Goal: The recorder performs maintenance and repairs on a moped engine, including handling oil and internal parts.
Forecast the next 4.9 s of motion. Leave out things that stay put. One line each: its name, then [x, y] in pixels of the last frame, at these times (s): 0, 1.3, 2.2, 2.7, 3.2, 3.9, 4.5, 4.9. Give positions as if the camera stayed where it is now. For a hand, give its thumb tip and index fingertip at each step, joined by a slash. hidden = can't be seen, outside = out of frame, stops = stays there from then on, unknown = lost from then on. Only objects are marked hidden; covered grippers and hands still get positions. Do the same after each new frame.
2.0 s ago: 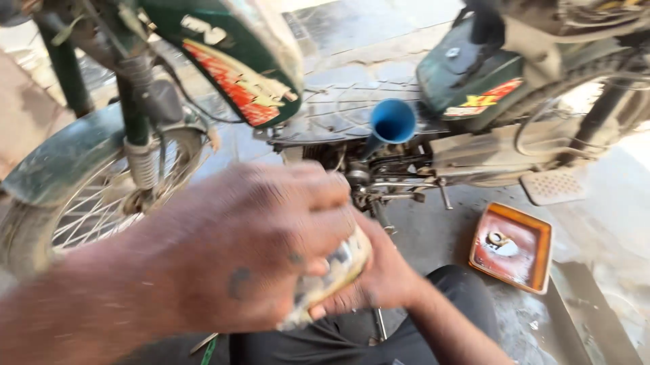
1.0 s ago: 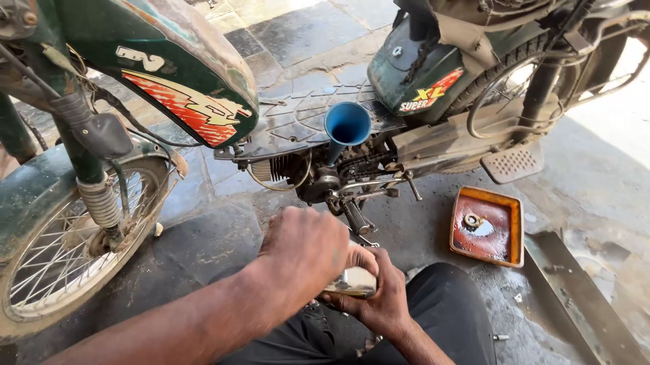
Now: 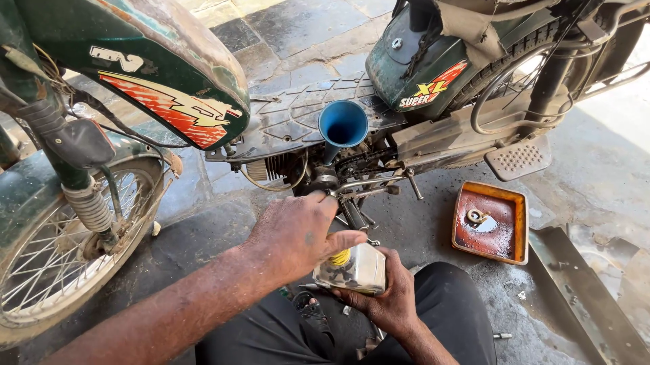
clear plastic oil bottle: [355, 270] [406, 124] [405, 98] [410, 94] [409, 87] [412, 75] [416, 66] [410, 62]
left hand: [361, 241]/[322, 232] [317, 123]/[310, 128] [321, 124]/[315, 130] stops
right hand: [339, 293]/[366, 252] [402, 160]/[433, 110] [412, 133]/[422, 70] [415, 125]/[426, 63] [421, 116]/[424, 59] [420, 102]/[422, 47] [425, 94]/[427, 32] [422, 82]/[419, 29]

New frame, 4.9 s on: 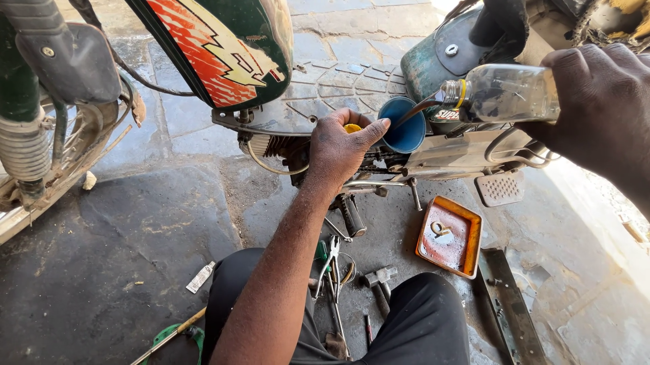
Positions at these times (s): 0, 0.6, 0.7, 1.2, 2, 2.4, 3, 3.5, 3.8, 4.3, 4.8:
clear plastic oil bottle: [516, 94] [516, 86] [517, 84] [525, 75] [526, 78] [522, 80] [486, 87] [471, 73] [457, 63] [440, 58] [436, 59]
yellow bottle cap: [351, 128] [346, 129] [345, 129] [343, 129] [345, 132] [345, 131] [342, 131] [342, 133] [340, 133] stops
left hand: [388, 125]/[373, 129] [382, 124]/[367, 130] [380, 124]/[366, 131] [378, 125]/[365, 130] [380, 127]/[363, 133] [380, 126]/[364, 133] [378, 124]/[361, 132] [377, 126]/[359, 135] [376, 125]/[359, 136] [377, 126]/[359, 136] [373, 122]/[357, 132]
right hand: [515, 118]/[548, 67] [521, 107]/[548, 55] [521, 107]/[548, 52] [541, 98]/[569, 51] [530, 92]/[563, 46] [522, 92]/[555, 51] [505, 114]/[480, 66] [501, 86]/[479, 51] [499, 62]/[466, 46] [476, 74]/[422, 54] [466, 80]/[420, 57]

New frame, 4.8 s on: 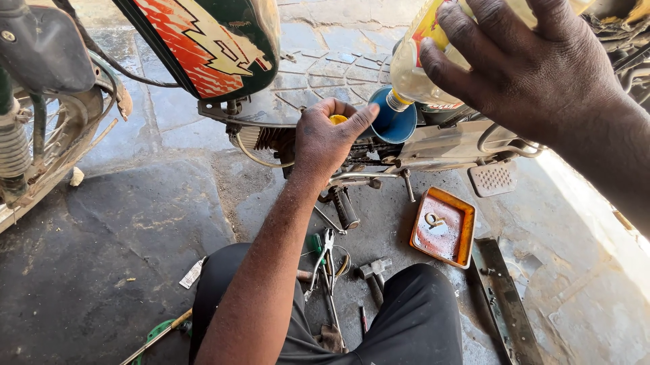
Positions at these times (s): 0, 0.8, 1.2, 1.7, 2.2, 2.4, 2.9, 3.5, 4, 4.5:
clear plastic oil bottle: [447, 43] [436, 48] [438, 54] [433, 48] [424, 59] [414, 64] [404, 71] [395, 78] stops
yellow bottle cap: [337, 120] [312, 104] [341, 100] [305, 104] [300, 99] [303, 95] stops
left hand: [377, 111]/[359, 121] [352, 96]/[311, 88] [387, 104]/[337, 83] [318, 87]/[306, 92] [314, 90]/[294, 78] [320, 81]/[297, 77] [322, 97]/[307, 71] [318, 89]/[300, 77] stops
right hand: [478, 67]/[430, 40] [487, 56]/[439, 35] [485, 57]/[447, 38] [489, 45]/[467, 27] [481, 52]/[434, 34] [461, 63]/[418, 47] [443, 73]/[405, 55] [430, 72]/[393, 58] [437, 71]/[400, 56] [442, 74]/[400, 56]

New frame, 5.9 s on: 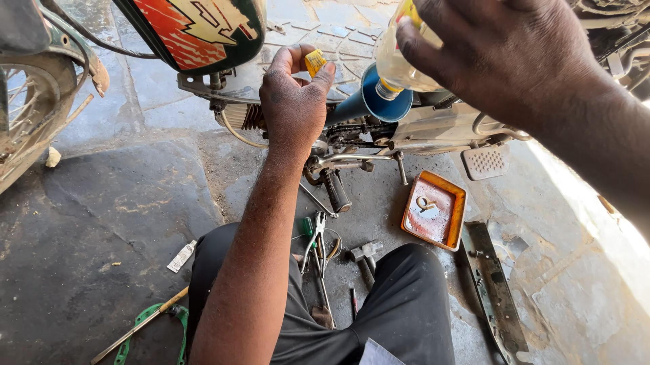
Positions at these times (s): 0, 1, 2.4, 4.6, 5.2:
clear plastic oil bottle: [411, 46] [499, 4] [431, 208] [433, 223] [433, 223]
yellow bottle cap: [315, 63] [311, 65] [310, 159] [456, 252] [456, 252]
left hand: [331, 64]/[315, 53] [340, 60]/[325, 48] [425, 182]/[445, 166] [119, 291]/[116, 289] [89, 286]/[84, 284]
right hand: [461, 46]/[416, 23] [464, 61]/[436, 22] [448, 226]/[475, 192] [455, 300]/[452, 282] [312, 289]/[308, 270]

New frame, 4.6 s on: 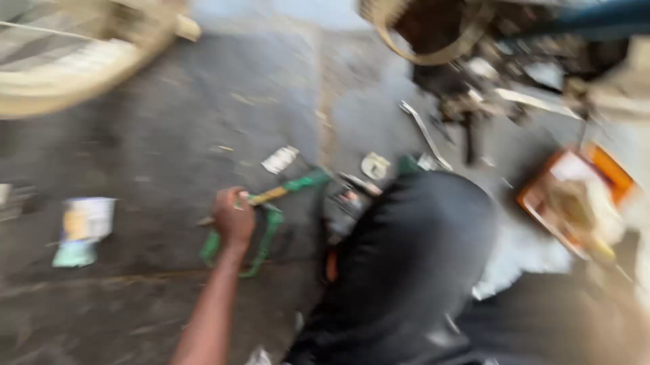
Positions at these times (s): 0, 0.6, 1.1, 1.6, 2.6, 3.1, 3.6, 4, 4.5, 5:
brown cloth rag: hidden hidden [481, 210] [512, 214] [511, 295] [607, 254] outside [570, 236] [491, 230] [451, 255]
small black oil plug: hidden [227, 196] [227, 204] [261, 161] [615, 270] [548, 220] [540, 218] [436, 135] hidden hidden
small white sealant tube: [280, 159] [280, 159] [280, 159] hidden hidden hidden hidden hidden [274, 165] [310, 143]
left hand: [248, 194]/[246, 192] [228, 186]/[225, 183] [232, 203]/[229, 192] [273, 179]/[261, 140] [616, 271]/outside [558, 245]/[557, 207] [533, 223]/[546, 201] [433, 162]/[443, 113] [274, 166]/[265, 155] [303, 144]/[301, 145]
right hand: [612, 299]/[612, 276] [413, 233]/[412, 213] [492, 215]/[482, 203] [554, 225]/[537, 195] [618, 206]/[572, 177] [556, 245]/[565, 243] outside/[626, 237] [555, 222]/[550, 214] [483, 221]/[480, 220] [474, 230]/[484, 212]

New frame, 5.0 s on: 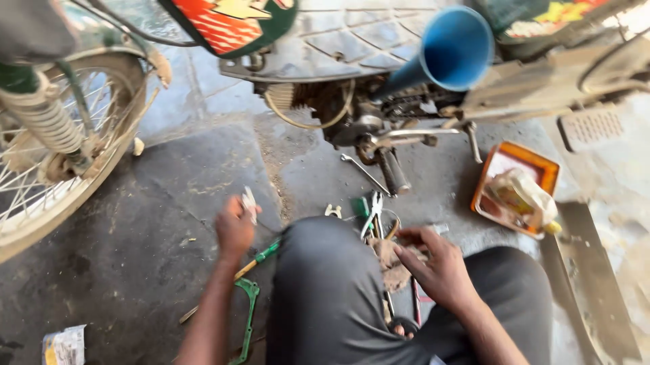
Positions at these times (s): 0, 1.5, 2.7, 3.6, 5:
small white sealant tube: [249, 205] [413, 248] [402, 232] [413, 243] [420, 257]
left hand: [252, 207]/[250, 208] [408, 249]/[407, 250] [388, 238]/[388, 235] [391, 251]/[398, 248] [402, 261]/[401, 260]
right hand: [398, 251]/[404, 234] [429, 256]/[431, 251] [422, 292]/[415, 248] [432, 251]/[448, 211] [436, 248]/[434, 217]

